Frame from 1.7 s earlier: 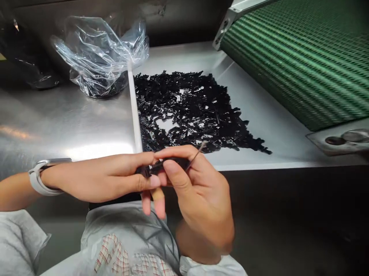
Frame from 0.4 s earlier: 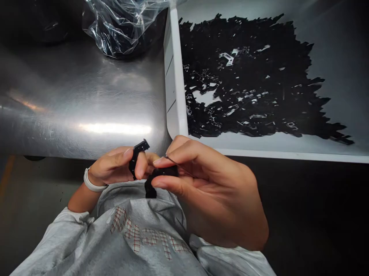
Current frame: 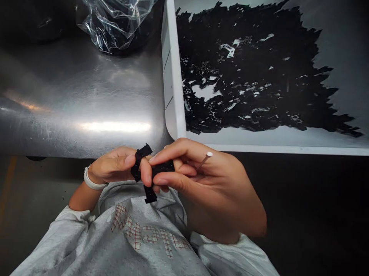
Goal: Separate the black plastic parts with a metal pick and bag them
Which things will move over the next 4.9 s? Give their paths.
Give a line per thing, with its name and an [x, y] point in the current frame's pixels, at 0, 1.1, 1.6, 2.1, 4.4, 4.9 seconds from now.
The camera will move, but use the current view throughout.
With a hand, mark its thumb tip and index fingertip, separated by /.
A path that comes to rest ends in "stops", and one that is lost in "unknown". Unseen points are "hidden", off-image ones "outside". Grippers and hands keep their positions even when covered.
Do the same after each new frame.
thin metal pick: [203, 162] hidden hidden [217, 167] hidden hidden
black angled plastic part: [138, 159] [133, 142] [134, 145] [134, 142] [135, 148] [123, 151]
black angled plastic part: [156, 173] [144, 161] [150, 157] [150, 153] [152, 155] [143, 160]
left hand: [126, 150]/[119, 182] [133, 138]/[127, 168] [133, 141]/[129, 171] [132, 142]/[141, 175] [130, 152]/[154, 179] unknown

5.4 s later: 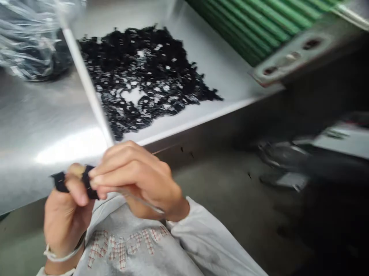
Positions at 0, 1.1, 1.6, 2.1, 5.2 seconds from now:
thin metal pick: [138, 199] [133, 183] [127, 181] hidden [115, 170]
black angled plastic part: [60, 182] [76, 176] [71, 174] [72, 163] [98, 178]
black angled plastic part: [90, 182] [94, 174] [89, 173] [87, 177] [114, 187]
left hand: [49, 234]/[61, 243] [70, 185]/[100, 199] [70, 179]/[95, 196] [75, 167]/[81, 191] [85, 173]/[96, 207]
right hand: [114, 180]/[130, 168] [96, 164]/[99, 191] [104, 161]/[89, 187] [106, 181]/[119, 176] [121, 189]/[100, 180]

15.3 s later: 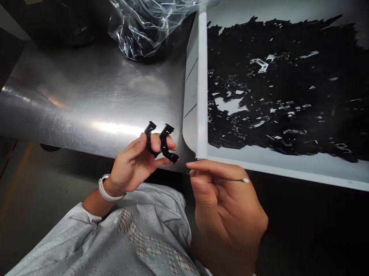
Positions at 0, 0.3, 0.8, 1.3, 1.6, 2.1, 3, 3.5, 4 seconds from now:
thin metal pick: [226, 179] [211, 174] [198, 173] [204, 182] [206, 190] [203, 182] [203, 190] [203, 194] [201, 195]
black angled plastic part: [149, 139] [155, 151] [157, 156] [156, 162] [166, 161] [164, 167] [163, 181] [153, 181] [154, 184]
black angled plastic part: [165, 144] [176, 158] [175, 156] [178, 163] [185, 167] [193, 165] [174, 171] [169, 173] [168, 173]
left hand: [148, 127]/[149, 154] [154, 140]/[154, 171] [157, 146]/[151, 175] [143, 162]/[144, 184] [158, 161]/[175, 160] [153, 163]/[172, 165] [160, 180]/[176, 186] [153, 183]/[154, 179] [154, 191]/[147, 178]
right hand: [184, 173]/[180, 163] [180, 170]/[175, 182] [166, 171]/[165, 175] [166, 172]/[160, 175] [169, 171]/[174, 180] [178, 171]/[178, 179] [168, 176]/[166, 176] [163, 188]/[161, 183] [163, 183]/[170, 188]

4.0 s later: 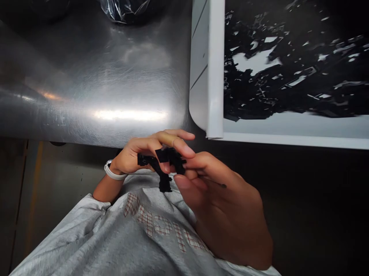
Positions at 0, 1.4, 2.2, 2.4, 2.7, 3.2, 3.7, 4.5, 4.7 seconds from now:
thin metal pick: [213, 181] [191, 162] [223, 168] [213, 167] [210, 166] [207, 164] [202, 161] [214, 178] [210, 184]
black angled plastic part: [158, 170] [146, 190] [155, 164] [158, 166] [159, 162] [164, 162] [164, 160] [161, 162] [161, 162]
black angled plastic part: [172, 158] [163, 171] [173, 153] [170, 152] [169, 152] [171, 151] [167, 150] [174, 162] [172, 162]
left hand: [156, 179]/[151, 164] [158, 196]/[157, 186] [151, 189]/[167, 157] [148, 158]/[159, 161] [156, 162]/[160, 161] [157, 161]/[154, 159] [147, 147]/[155, 156] [146, 156]/[160, 155] [145, 152]/[161, 151]
right hand: [166, 170]/[174, 175] [171, 160]/[163, 171] [178, 154]/[178, 158] [176, 154]/[180, 157] [176, 153]/[177, 154] [181, 154]/[176, 154] [175, 154]/[175, 153] [171, 171]/[183, 155] [167, 174]/[174, 158]

